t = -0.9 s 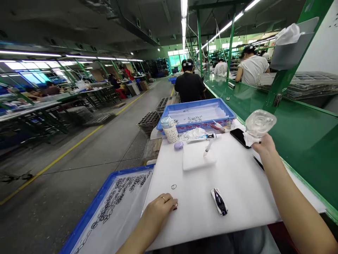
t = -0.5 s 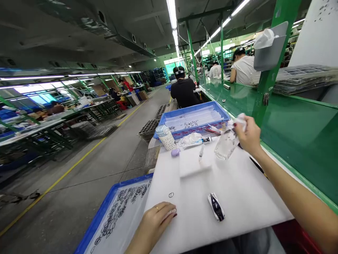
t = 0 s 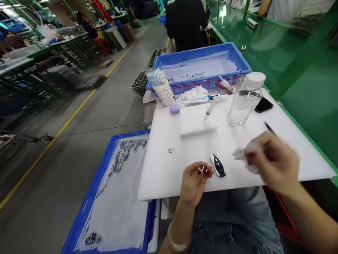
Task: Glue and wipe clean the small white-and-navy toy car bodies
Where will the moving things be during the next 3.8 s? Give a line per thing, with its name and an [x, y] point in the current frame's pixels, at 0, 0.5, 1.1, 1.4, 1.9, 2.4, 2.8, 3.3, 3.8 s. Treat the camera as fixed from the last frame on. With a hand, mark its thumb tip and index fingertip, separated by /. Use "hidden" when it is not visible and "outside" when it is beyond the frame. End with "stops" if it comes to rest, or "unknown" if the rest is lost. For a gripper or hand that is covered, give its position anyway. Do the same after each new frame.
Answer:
white wiping cloth: [247, 157] [227, 165] [234, 164] [229, 163] [230, 163] [229, 163] [229, 164] [232, 166] [231, 169]
left hand: [202, 166]/[207, 164] [206, 169]/[207, 166] [220, 170]/[221, 166] [218, 169]/[216, 161] [217, 167]/[215, 158] [217, 167]/[216, 158] [217, 168]/[216, 159] [223, 172]/[217, 158] [218, 171]/[218, 159]
right hand: [247, 139]/[251, 143] [221, 170]/[218, 169] [231, 162]/[227, 163] [227, 164]/[224, 163] [227, 165]/[224, 164] [225, 164]/[224, 164] [223, 163]/[224, 164] [235, 168]/[229, 165] [230, 171]/[226, 167]

